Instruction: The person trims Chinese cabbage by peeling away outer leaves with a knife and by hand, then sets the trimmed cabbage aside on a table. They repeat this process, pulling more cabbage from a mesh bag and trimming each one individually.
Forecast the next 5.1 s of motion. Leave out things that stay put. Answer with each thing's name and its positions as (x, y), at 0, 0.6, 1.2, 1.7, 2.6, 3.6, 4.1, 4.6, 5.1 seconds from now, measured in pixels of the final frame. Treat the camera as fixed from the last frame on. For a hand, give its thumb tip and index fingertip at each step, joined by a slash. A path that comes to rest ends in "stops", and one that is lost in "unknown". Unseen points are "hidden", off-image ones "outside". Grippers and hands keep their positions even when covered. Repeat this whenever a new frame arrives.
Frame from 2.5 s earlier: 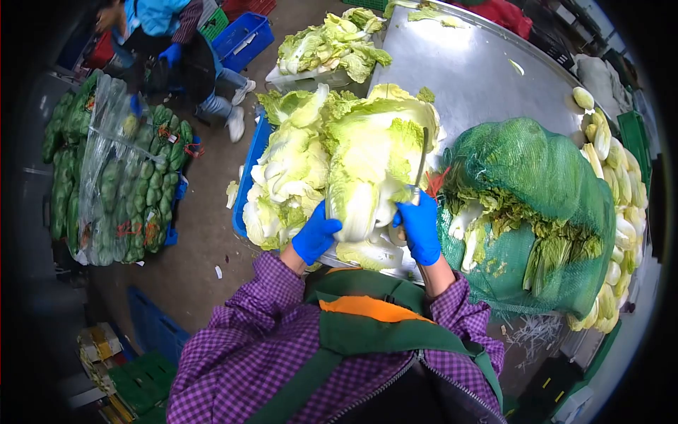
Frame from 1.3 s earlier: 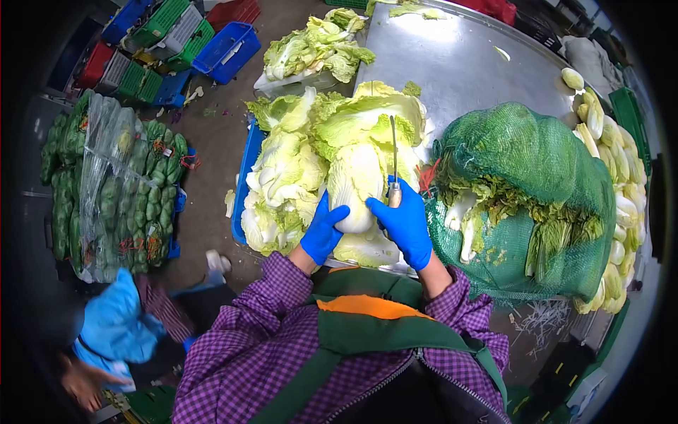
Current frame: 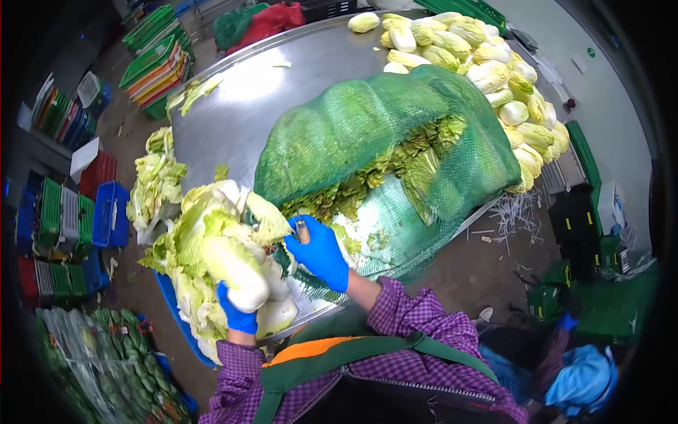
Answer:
knife with wooden handle: (300, 228) (508, 90) (356, 103) (359, 205) (257, 300) (245, 289) (202, 282) (202, 255) (212, 244)
Chinese cabbage: (235, 270) (492, 67) hidden hidden hidden hidden hidden hidden hidden
Chinese cabbage: hidden hidden (305, 146) (303, 200) (217, 308) (201, 307) (181, 301) (192, 296) (167, 306)
green mesh bag of cabbages: (387, 170) (387, 170) (380, 161) (370, 174) stops
left hand: (223, 281)/(232, 260) (362, 207)/(358, 186) (279, 117)/(259, 124) (299, 210)/(270, 184) (238, 324)/(210, 293) (219, 325)/(194, 300) (197, 309)/(177, 292) (203, 303)/(183, 288) (184, 309)/(169, 292)
right hand: (283, 242)/(290, 224) (505, 81)/(500, 81) (361, 126)/(356, 132) (337, 234)/(349, 201) (260, 316)/(262, 308) (254, 303)/(257, 299) (205, 291)/(207, 265) (193, 268)/(207, 242) (205, 262)/(214, 241)

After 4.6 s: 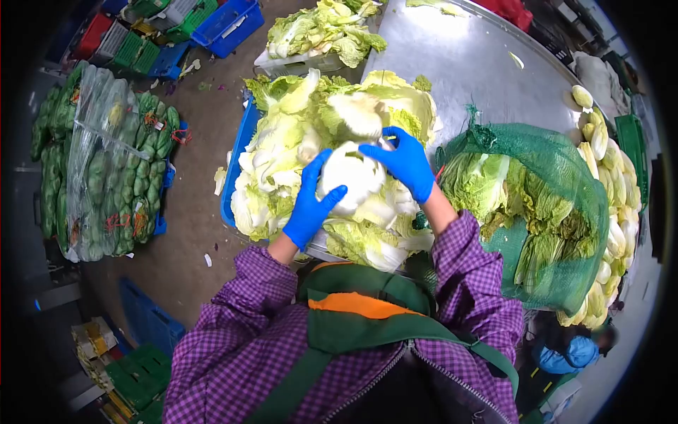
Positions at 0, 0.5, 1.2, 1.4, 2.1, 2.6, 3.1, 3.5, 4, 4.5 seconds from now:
knife with wooden handle: (379, 143) (392, 142) (368, 146) (332, 121) (399, 118) (368, 94) (393, 165) (456, 176) (446, 165) (444, 203)
Chinese cabbage: (352, 178) (322, 167) (262, 156) (245, 149) (264, 156) (302, 174) (329, 158) (407, 189) (402, 189) (392, 159)
left hand: (344, 190)/(325, 153) (316, 179)/(316, 147) (260, 182)/(244, 137) (244, 181)/(236, 128) (253, 188)/(240, 149) (278, 192)/(298, 172) (300, 176)/(337, 161) (386, 210)/(392, 177) (378, 209)/(381, 179) (431, 180)/(405, 155)
right hand: (365, 148)/(388, 135) (376, 152)/(390, 139) (359, 170)/(379, 165) (319, 157)/(333, 140) (372, 140)/(384, 133) (345, 140)/(360, 150) (372, 205)/(385, 162) (422, 208)/(430, 195) (422, 207)/(427, 188) (418, 223)/(443, 179)

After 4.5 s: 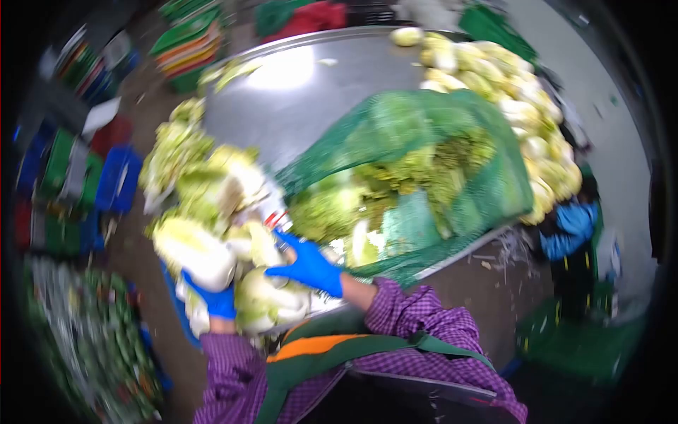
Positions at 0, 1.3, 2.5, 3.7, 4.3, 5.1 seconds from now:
knife with wooden handle: (282, 244) (512, 101) (290, 270) (270, 275) (246, 244) (288, 236)
Chinese cabbage: (326, 210) (326, 210) (247, 299) (240, 297) (235, 272) (153, 303)
green mesh bag of cabbages: (408, 182) (407, 170) (376, 188) stops
left hand: (245, 241)/(232, 232) (354, 136)/(342, 133) (251, 301)/(225, 268) (230, 293)/(221, 261) (210, 267)/(192, 245) (194, 304)/(189, 267)
right hand: (266, 273)/(273, 227) (509, 91)/(498, 88) (304, 296)/(304, 280) (280, 286)/(278, 275) (247, 251)/(242, 233) (280, 227)/(280, 240)

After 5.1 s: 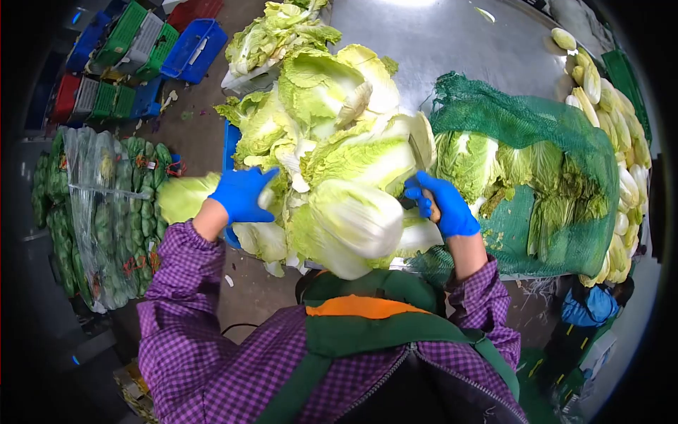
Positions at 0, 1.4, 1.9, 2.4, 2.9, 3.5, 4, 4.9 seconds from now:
knife with wooden handle: (422, 185) (360, 204) (355, 195) (377, 180) (371, 165) (363, 146) (356, 143) (359, 139)
Chinese cabbage: (207, 198) (334, 201) (332, 194) (338, 186) (333, 186) (330, 183) (339, 197) (315, 204)
left hand: (269, 220)/(276, 171) (345, 222)/(333, 163) (336, 217)/(326, 159) (327, 198)/(306, 157) (326, 190)/(313, 159) (319, 183)/(307, 161) (335, 209)/(311, 170) (317, 236)/(318, 182)
right hand: (417, 172)/(410, 185) (367, 230)/(372, 225) (360, 214)/(368, 211) (363, 200)/(383, 173) (362, 194)/(366, 187) (361, 178)/(375, 158) (348, 176)/(360, 164) (360, 160)/(367, 155)

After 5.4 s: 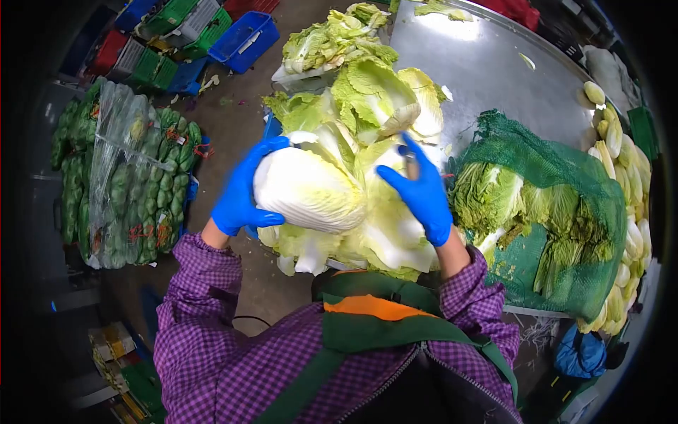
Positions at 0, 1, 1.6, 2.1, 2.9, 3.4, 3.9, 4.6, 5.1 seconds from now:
knife with wooden handle: (409, 159) (387, 188) (399, 207) (402, 211) (399, 207) (407, 212) (405, 219) (430, 195) (424, 188)
Chinese cabbage: (309, 191) (360, 188) (379, 204) (380, 206) (379, 206) (381, 209) (381, 211) (396, 202) (385, 209)
left hand: (285, 215)/(281, 141) (364, 209)/(354, 154) (377, 231)/(371, 181) (377, 232)/(373, 182) (376, 231)/(369, 182) (376, 233)/(372, 185) (376, 236)/(374, 188) (397, 240)/(370, 179) (379, 205)/(377, 177)
right hand: (380, 170)/(404, 136) (386, 217)/(386, 210) (403, 231)/(407, 229) (404, 230)/(407, 228) (403, 230)/(406, 230) (408, 227)/(409, 228) (404, 237)/(406, 237) (426, 194)/(414, 194) (414, 199)/(415, 192)

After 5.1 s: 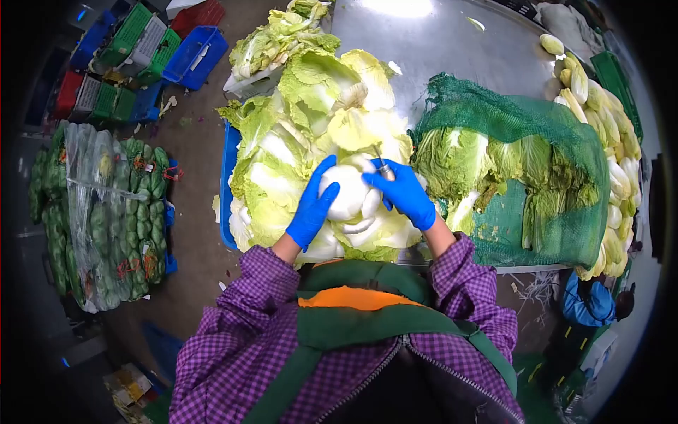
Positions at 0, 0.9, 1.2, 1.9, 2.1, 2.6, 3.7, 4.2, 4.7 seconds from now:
knife with wooden handle: (381, 164) (374, 181) (396, 167) (424, 174) (372, 179) (426, 188) (630, 202) (502, 148) (499, 211)
Chinese cabbage: (345, 193) (315, 201) (289, 175) (311, 186) (331, 191) (374, 188) (628, 170) (616, 139) (616, 139)
Chinese cabbage: (453, 163) (453, 163) (453, 163) (453, 163) (453, 163) (453, 163) (460, 160) (451, 158) (420, 204)
left hand: (337, 190)/(332, 163) (305, 203)/(291, 180) (246, 205)/(272, 185) (250, 206)/(303, 185) (300, 211)/(326, 193) (380, 211)/(363, 172) (509, 182)/(507, 158) (466, 143)/(441, 113) (421, 176)/(425, 164)
right hand: (372, 177)/(373, 170) (351, 196)/(360, 186) (372, 179)/(397, 150) (400, 179)/(420, 157) (351, 221)/(358, 193) (391, 215)/(405, 189) (628, 189)/(629, 187) (494, 161)/(489, 153) (469, 234)/(475, 202)

